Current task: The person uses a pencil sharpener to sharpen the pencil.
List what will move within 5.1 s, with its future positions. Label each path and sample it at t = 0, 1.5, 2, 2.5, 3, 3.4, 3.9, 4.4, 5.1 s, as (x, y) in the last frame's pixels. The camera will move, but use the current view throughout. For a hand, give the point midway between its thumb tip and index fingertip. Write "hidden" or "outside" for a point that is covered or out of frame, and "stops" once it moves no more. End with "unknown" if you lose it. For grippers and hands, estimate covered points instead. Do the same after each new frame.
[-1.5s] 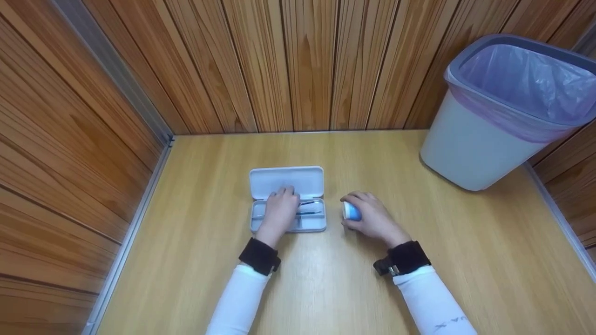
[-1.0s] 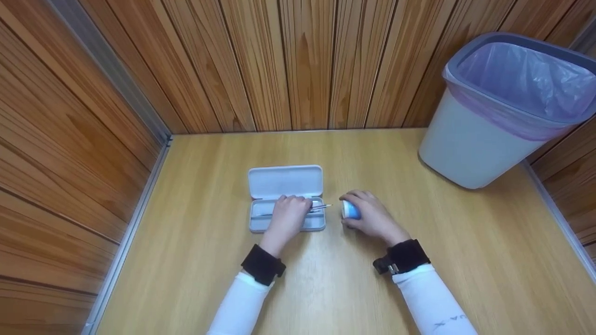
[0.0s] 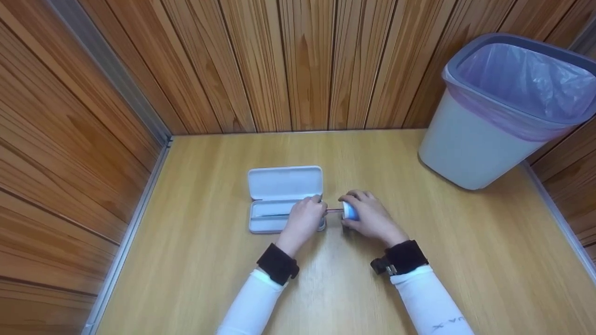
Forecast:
red and black pencil: (327, 210) (331, 210) (331, 210) stops

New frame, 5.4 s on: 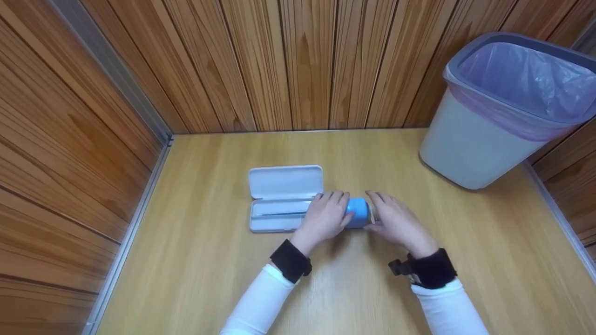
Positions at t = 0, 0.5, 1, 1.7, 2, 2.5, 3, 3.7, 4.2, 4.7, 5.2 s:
left hand: (355, 204) (364, 209) stops
right hand: (370, 211) (380, 231) (379, 232) (381, 227) (381, 222) (381, 214) (380, 200) (377, 196) (375, 194) stops

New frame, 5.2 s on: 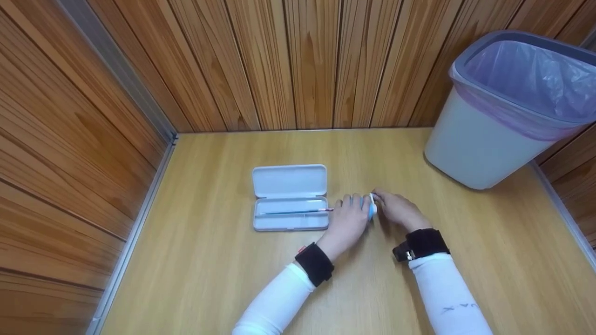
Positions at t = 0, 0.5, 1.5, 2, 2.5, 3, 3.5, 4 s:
right hand: (377, 197) (377, 202) (383, 221) stops

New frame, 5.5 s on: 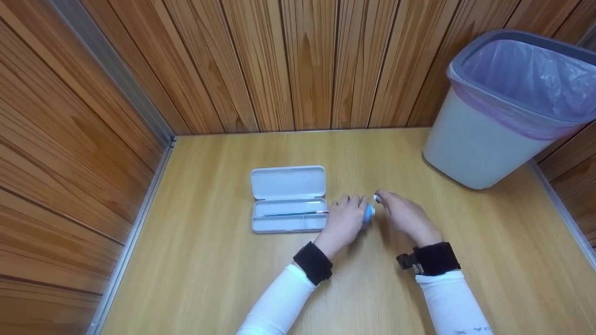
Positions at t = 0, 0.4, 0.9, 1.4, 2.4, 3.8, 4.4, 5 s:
right hand: (382, 201) (380, 196) (380, 194) (379, 192) (377, 201) (381, 225) (380, 231) (385, 229)

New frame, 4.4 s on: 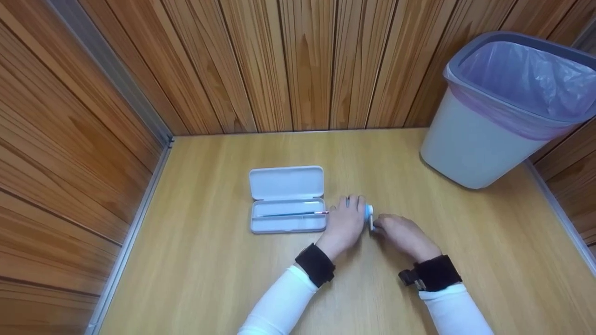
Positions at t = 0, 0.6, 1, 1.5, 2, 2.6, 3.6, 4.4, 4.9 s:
right hand: (378, 231) (383, 229) (382, 224) (382, 221) (381, 206) (379, 199) (376, 192) (375, 197) (378, 207)

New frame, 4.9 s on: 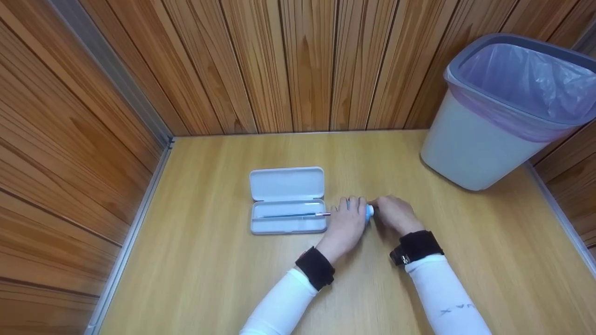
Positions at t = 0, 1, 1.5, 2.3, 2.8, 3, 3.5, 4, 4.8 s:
right hand: (378, 208) (378, 228) (378, 229) (383, 227) (382, 212) (381, 209) (379, 200) (377, 196) (374, 197)

